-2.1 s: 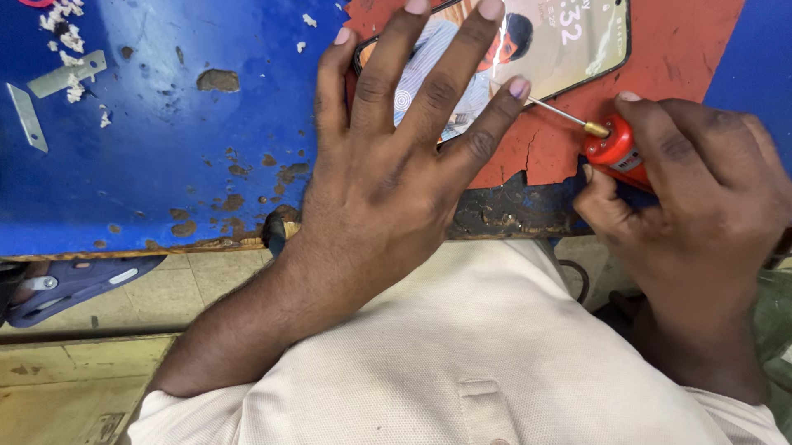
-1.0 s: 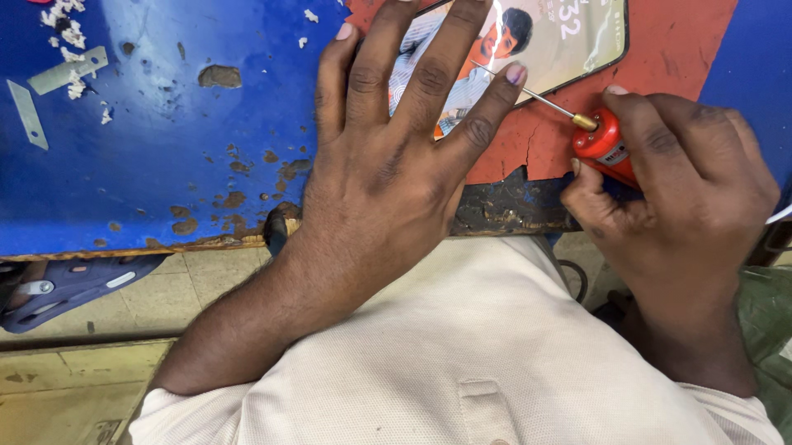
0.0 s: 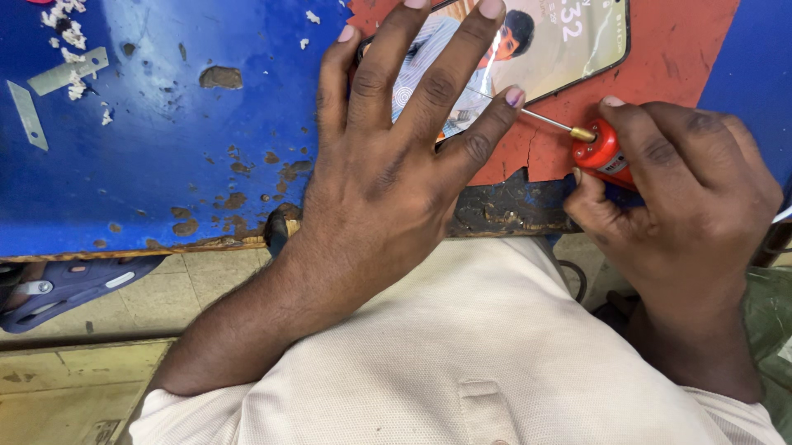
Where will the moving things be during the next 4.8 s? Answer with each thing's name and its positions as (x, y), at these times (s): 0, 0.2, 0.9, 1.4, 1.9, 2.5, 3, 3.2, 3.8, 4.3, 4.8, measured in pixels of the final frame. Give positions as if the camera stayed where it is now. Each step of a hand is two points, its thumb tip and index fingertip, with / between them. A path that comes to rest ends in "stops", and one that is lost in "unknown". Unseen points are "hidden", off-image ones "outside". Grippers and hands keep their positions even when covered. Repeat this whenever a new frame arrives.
left hand: (461, 147)/(505, 106) (468, 147)/(503, 113) (478, 155)/(498, 123) (480, 156)/(504, 120) (486, 158)/(499, 128) (482, 161)/(496, 129) (480, 157)/(492, 130) (477, 159)/(497, 126) (479, 159)/(494, 133) (472, 148)/(510, 83) (468, 147)/(513, 77)

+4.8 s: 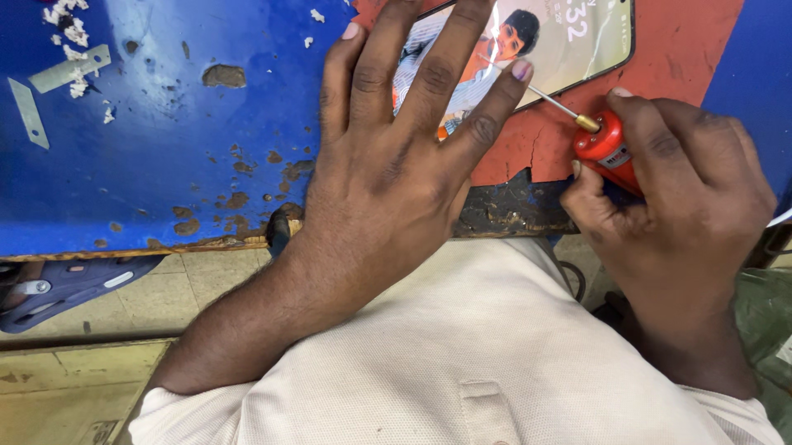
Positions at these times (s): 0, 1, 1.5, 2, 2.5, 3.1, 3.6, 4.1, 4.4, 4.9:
red rotary glue remover tool with metal rod: (604, 140) (601, 147) (598, 151) (598, 151) (597, 155) (596, 159) (597, 144) stops
left hand: (468, 149)/(513, 80) (462, 147)/(510, 95) (466, 149)/(512, 103) (463, 152)/(510, 108) (464, 151)/(500, 118) (476, 162)/(503, 126) (466, 150)/(508, 83) (469, 143)/(512, 96) (461, 142)/(506, 100) (464, 146)/(500, 100)

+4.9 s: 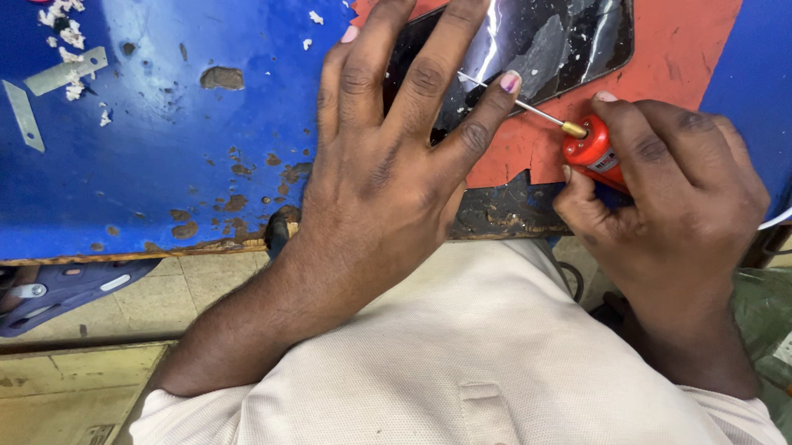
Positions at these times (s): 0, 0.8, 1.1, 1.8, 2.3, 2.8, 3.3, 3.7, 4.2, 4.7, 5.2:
red rotary glue remover tool with metal rod: (590, 145) (592, 145) (591, 147) (586, 187) (602, 135) (598, 138) (597, 141) (595, 143) (592, 147) (596, 148) (597, 152)
left hand: (462, 145)/(498, 98) (458, 144)/(501, 99) (459, 145)/(503, 102) (453, 181)/(440, 180) (392, 141)/(376, 47) (440, 139)/(505, 83) (443, 137)/(503, 90) (446, 141)/(505, 99) (449, 147)/(500, 114) (451, 159)/(509, 108) (450, 156)/(512, 112)
right hand: (577, 174)/(607, 113) (578, 173)/(609, 115) (576, 174)/(606, 116) (580, 191)/(606, 145) (600, 176)/(624, 122) (591, 170)/(620, 119) (591, 168)/(616, 108) (593, 170)/(611, 109) (590, 167)/(607, 117) (591, 174)/(612, 119) (586, 181)/(612, 125)

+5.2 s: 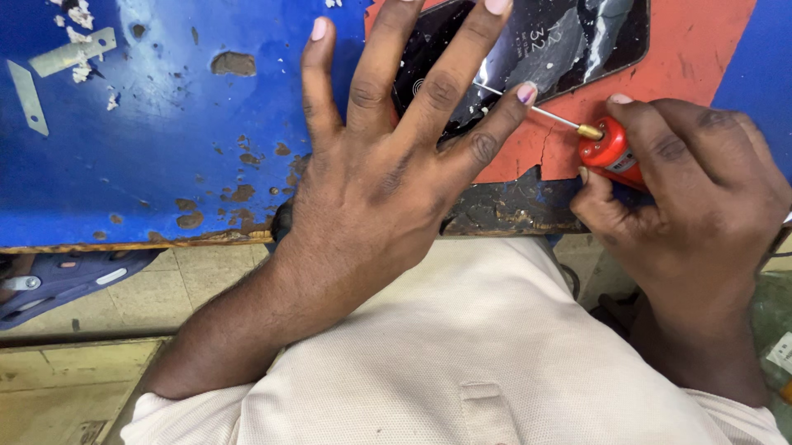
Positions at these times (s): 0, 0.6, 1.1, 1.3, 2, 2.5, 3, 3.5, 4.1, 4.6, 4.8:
red rotary glue remover tool with metal rod: (606, 146) (603, 152) (604, 154) (604, 154) (608, 159) (609, 164) (608, 163) (607, 162) (599, 166) stops
left hand: (457, 148)/(522, 104) (468, 158)/(514, 118) (468, 157)/(515, 114) (468, 159)/(513, 119) (476, 161)/(518, 119) (472, 163)/(519, 120) (471, 162)/(518, 119) (476, 165)/(514, 117) (478, 168)/(510, 128) (479, 167)/(516, 120) (480, 168)/(513, 119)
right hand: (594, 176)/(624, 118) (593, 176)/(620, 119) (591, 180)/(624, 122) (593, 179)/(622, 119) (593, 183)/(625, 124) (588, 185)/(628, 135) (577, 183)/(625, 130) (583, 185)/(623, 129) (569, 188)/(614, 124) (566, 187)/(614, 130) (572, 189)/(616, 132)

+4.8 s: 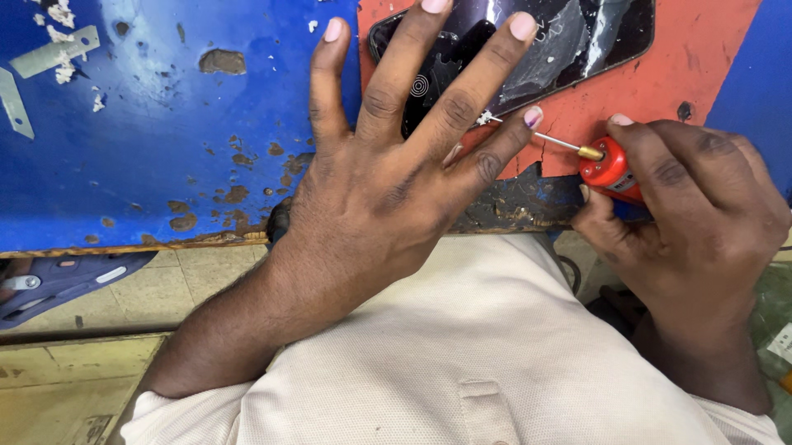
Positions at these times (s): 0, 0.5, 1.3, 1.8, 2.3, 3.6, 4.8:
left hand: (484, 166)/(519, 116) (482, 164)/(516, 117) (471, 157)/(514, 125) (468, 151)/(520, 119) (476, 157)/(517, 120) (478, 160)/(510, 130) (448, 134)/(534, 89)

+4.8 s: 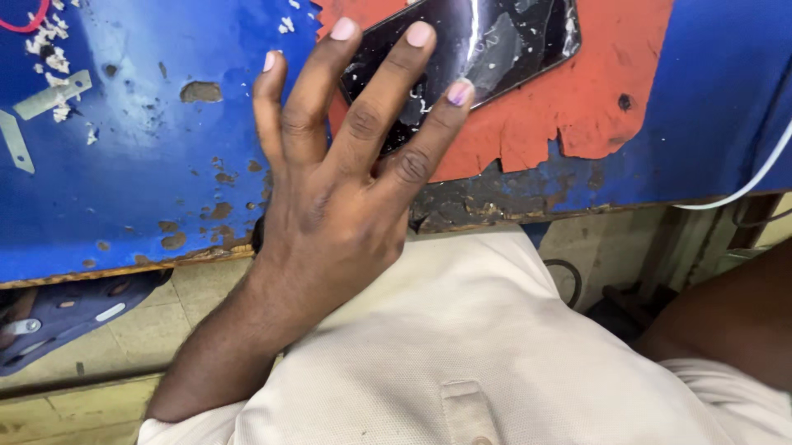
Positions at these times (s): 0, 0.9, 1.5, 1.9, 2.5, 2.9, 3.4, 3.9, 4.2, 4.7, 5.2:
left hand: (401, 145)/(467, 98) (403, 150)/(461, 104) (408, 145)/(461, 106) (399, 152)/(457, 102) (416, 166)/(472, 103) (423, 167)/(465, 119) (424, 167)/(465, 124) (423, 171)/(464, 135) (429, 174)/(465, 138) stops

